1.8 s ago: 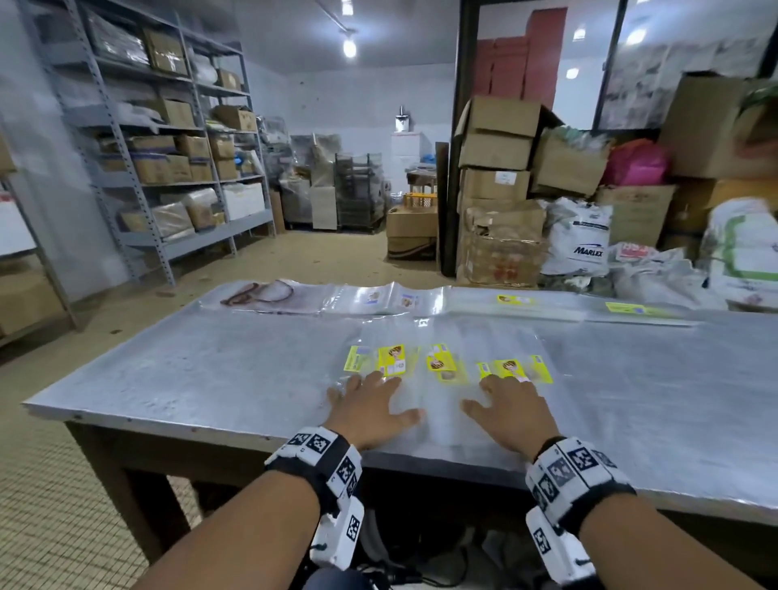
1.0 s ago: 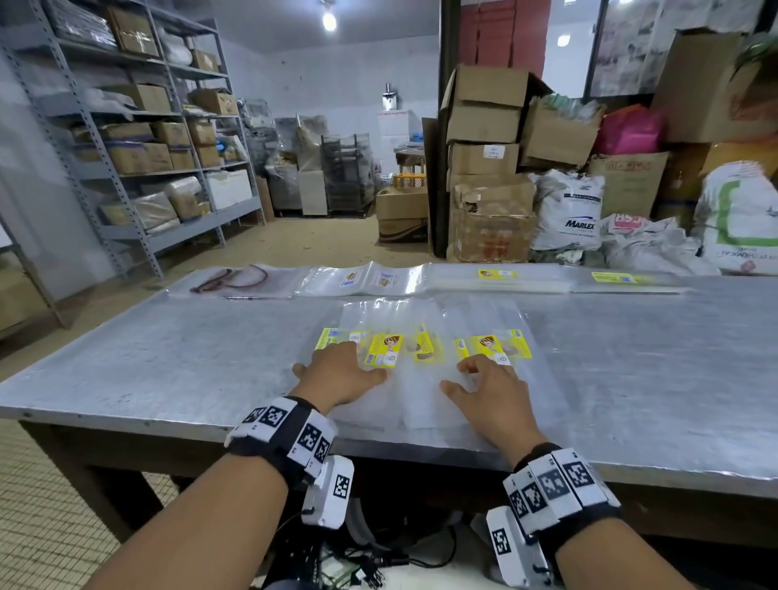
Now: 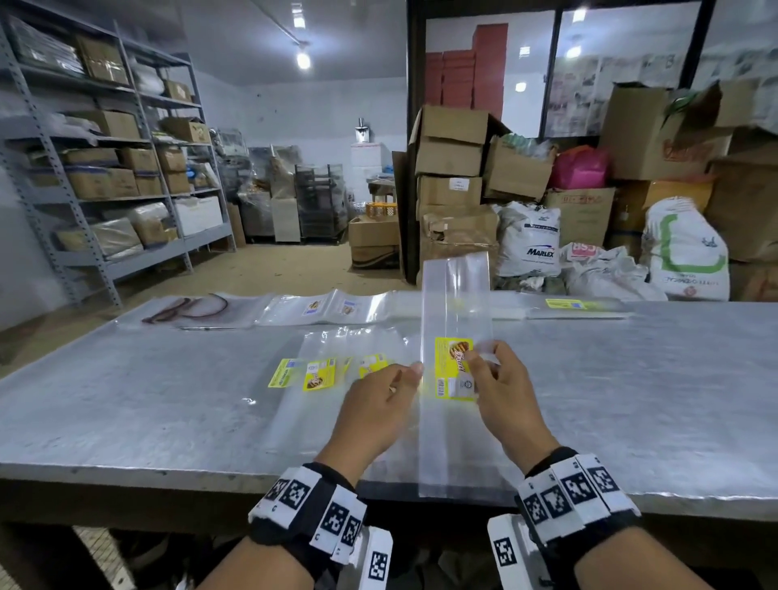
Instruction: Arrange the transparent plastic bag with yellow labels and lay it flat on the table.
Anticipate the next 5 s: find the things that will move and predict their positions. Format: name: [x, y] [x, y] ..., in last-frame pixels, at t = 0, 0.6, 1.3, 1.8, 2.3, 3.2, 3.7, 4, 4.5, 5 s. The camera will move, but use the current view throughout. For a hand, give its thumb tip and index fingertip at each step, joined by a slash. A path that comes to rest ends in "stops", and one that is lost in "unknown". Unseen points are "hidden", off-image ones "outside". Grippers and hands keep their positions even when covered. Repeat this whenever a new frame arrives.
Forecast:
stack of clear yellow-labelled bags: [455, 371] [472, 383] [466, 390] [467, 390] [471, 390] [476, 389] [492, 389] [529, 390] stops
clear bag with yellow label: [320, 376] [320, 376] [364, 381] [364, 373] [365, 341] hidden hidden hidden hidden hidden
clear bag with yellow label: hidden hidden hidden hidden hidden hidden hidden hidden [409, 388] [414, 346]
left hand: [418, 365]/[413, 395] [416, 431]/[402, 396] [382, 391]/[353, 365] [350, 379]/[335, 381] [353, 345]/[341, 338] [465, 382]/[461, 370] [467, 389]/[453, 365] [462, 391]/[464, 384] [425, 365]/[420, 353] [399, 346]/[398, 339]
right hand: [470, 353]/[468, 360] [486, 369]/[484, 371] [480, 370]/[478, 370] [480, 370]/[478, 371] [482, 369]/[480, 371] [485, 365]/[481, 367] [499, 364]/[498, 372] [538, 369]/[537, 369] [533, 373]/[532, 370] [533, 373]/[533, 370]

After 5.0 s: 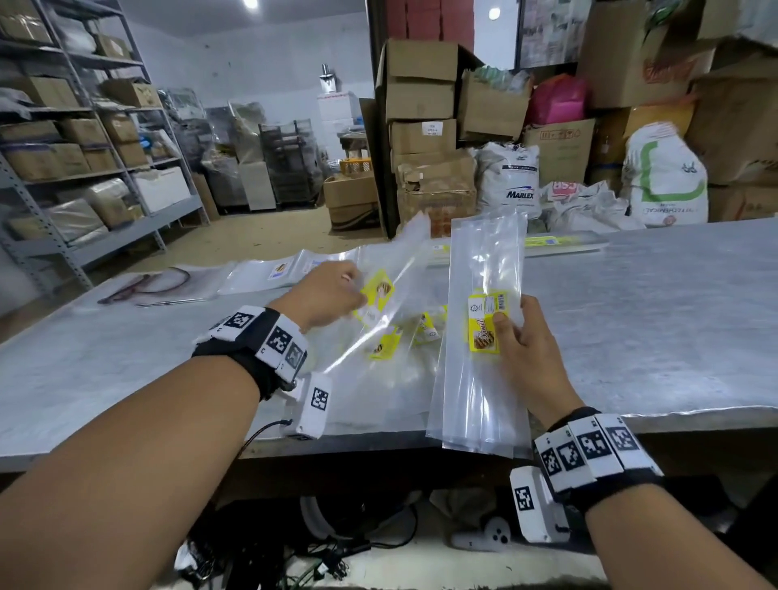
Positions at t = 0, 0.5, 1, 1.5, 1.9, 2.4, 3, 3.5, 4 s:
stack of clear yellow-labelled bags: [485, 331] [487, 331] [488, 329] [483, 322] [510, 233] [518, 255] [537, 266] [529, 265] [507, 293]
clear bag with yellow label: [376, 297] [383, 340] [381, 290] [477, 304] hidden hidden hidden hidden hidden
left hand: [361, 299]/[359, 292] [372, 349]/[355, 340] [369, 295]/[370, 277] [467, 310]/[456, 293] [488, 250]/[485, 225] [496, 309]/[491, 297] [502, 299]/[504, 282] [498, 305]/[494, 300] [395, 332]/[369, 321]
right hand: [499, 312]/[499, 309] [502, 311]/[501, 309] [504, 311]/[502, 307] [524, 299]/[509, 307] [535, 244]/[529, 227] [539, 305]/[536, 303] [554, 286]/[548, 278] [541, 288]/[540, 280] [513, 308]/[515, 308]

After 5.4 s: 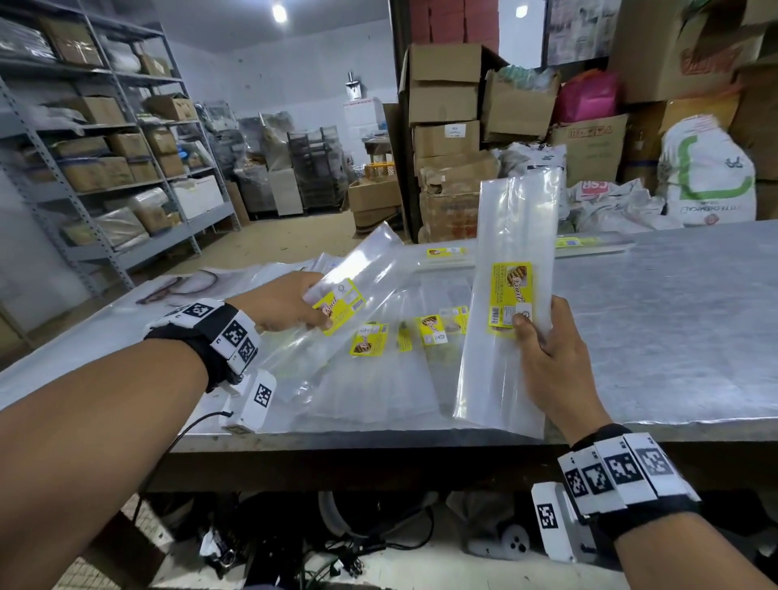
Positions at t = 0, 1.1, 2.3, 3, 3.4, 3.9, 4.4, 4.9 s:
stack of clear yellow-labelled bags: [512, 299] [531, 297] [568, 298] stops
clear bag with yellow label: [339, 305] [518, 313] hidden hidden hidden hidden hidden hidden
clear bag with yellow label: [370, 341] [370, 341] [405, 337] [378, 339] [372, 341] [390, 360] stops
clear bag with yellow label: [432, 328] [432, 328] [432, 328] [432, 328] [435, 326] [431, 330] [412, 327] [378, 328]
left hand: [331, 326]/[333, 303] [524, 341]/[495, 312] [412, 359]/[370, 349] [399, 371]/[419, 340] [408, 331]/[416, 324] [450, 334]/[467, 330] [433, 308]/[425, 309] [403, 297]/[406, 302]
right hand: [521, 315]/[523, 308] [537, 310]/[538, 309] [579, 305]/[586, 313] [573, 310]/[577, 311] [571, 308]/[576, 313] [578, 310]/[582, 308] [577, 309]/[580, 313] [577, 309]/[581, 317]

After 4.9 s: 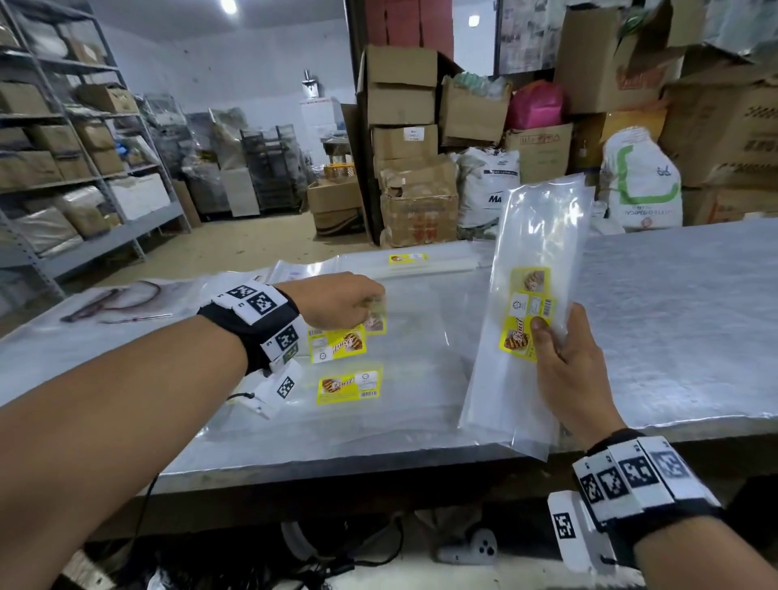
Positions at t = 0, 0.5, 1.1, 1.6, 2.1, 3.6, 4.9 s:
stack of clear yellow-labelled bags: [526, 313] [527, 311] [525, 311] [525, 312] [527, 314] [548, 323] outside
clear bag with yellow label: [339, 344] [341, 330] [358, 325] [369, 302] [442, 261] hidden hidden
left hand: [365, 310]/[369, 315] [365, 315]/[368, 315] [365, 323]/[374, 307] [374, 293]/[360, 295] [445, 246]/[429, 252] [487, 362]/[475, 336] outside
right hand: [539, 319]/[543, 327] [537, 319]/[542, 325] [536, 317]/[537, 321] [537, 318]/[538, 322] [537, 318]/[541, 325] [565, 323]/[566, 312] outside

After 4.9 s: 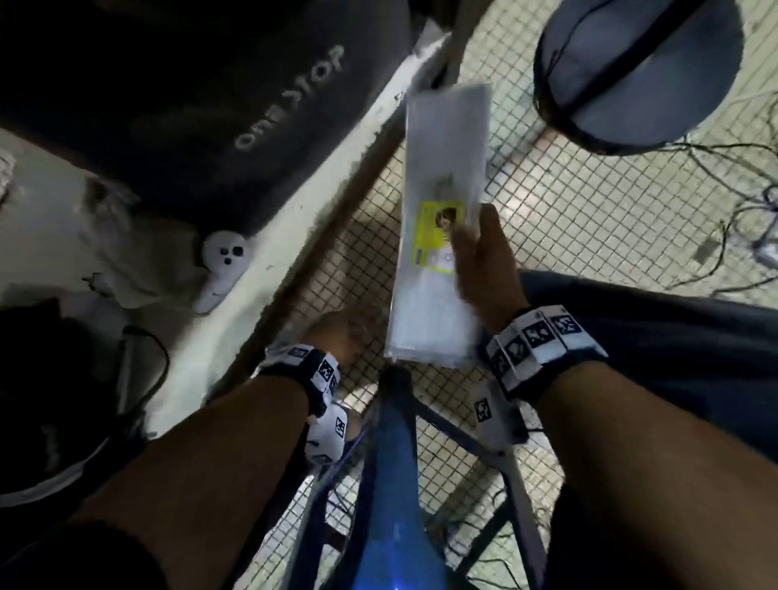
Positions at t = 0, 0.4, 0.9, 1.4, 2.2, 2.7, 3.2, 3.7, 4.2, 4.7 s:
stack of clear yellow-labelled bags: [439, 231] [448, 245] [460, 247] [663, 151] hidden hidden hidden hidden hidden hidden
clear bag with yellow label: hidden hidden [366, 308] [438, 209] hidden hidden hidden hidden hidden hidden
left hand: [360, 337]/[359, 329] [348, 334]/[339, 322] [365, 294]/[365, 295] [454, 231]/[443, 210] unknown
right hand: [454, 223]/[462, 226] [451, 238]/[459, 241] [472, 240]/[473, 241] [733, 125]/[735, 97] unknown

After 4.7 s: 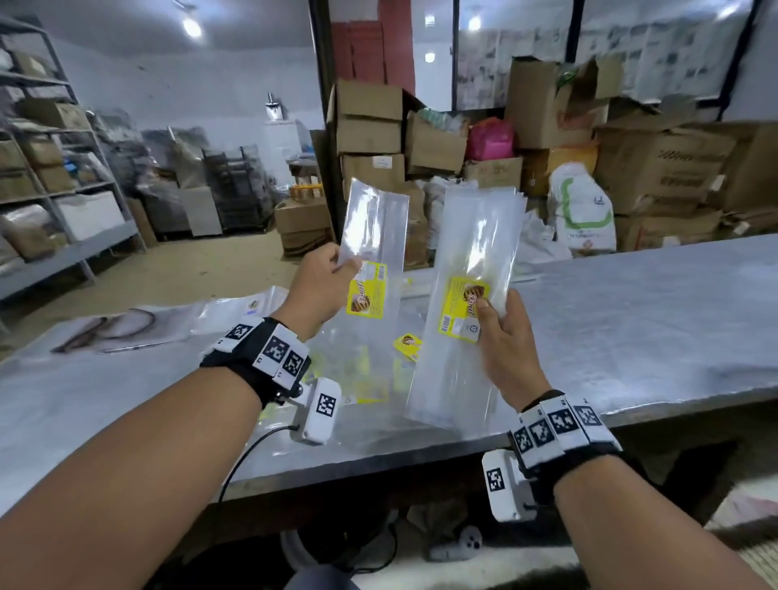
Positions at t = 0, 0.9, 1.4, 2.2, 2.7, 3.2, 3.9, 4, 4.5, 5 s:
stack of clear yellow-labelled bags: [467, 308] [439, 306] [471, 322] [448, 303] [472, 306] [518, 322] [508, 354] [506, 354] [509, 352] [484, 300]
clear bag with yellow label: [365, 393] [365, 393] [362, 394] [435, 297] hidden hidden hidden hidden hidden hidden
clear bag with yellow label: [410, 347] [410, 347] [410, 347] [410, 347] [410, 347] [410, 347] [422, 348] [419, 347] [409, 327] [466, 299]
left hand: [362, 255]/[349, 274] [399, 298]/[414, 297] [378, 402]/[370, 378] [444, 283]/[419, 273] [456, 316]/[454, 292] [433, 304]/[434, 295] [420, 358]/[430, 335] [419, 359]/[428, 339] [410, 318]/[406, 315] [459, 292]/[453, 286]
right hand: [480, 299]/[476, 293] [450, 292]/[452, 274] [480, 307]/[472, 298] [472, 273]/[458, 263] [481, 298]/[486, 282] [525, 305]/[526, 302] [513, 344]/[517, 341] [512, 345]/[516, 342] [514, 337]/[517, 336] [499, 286]/[498, 270]

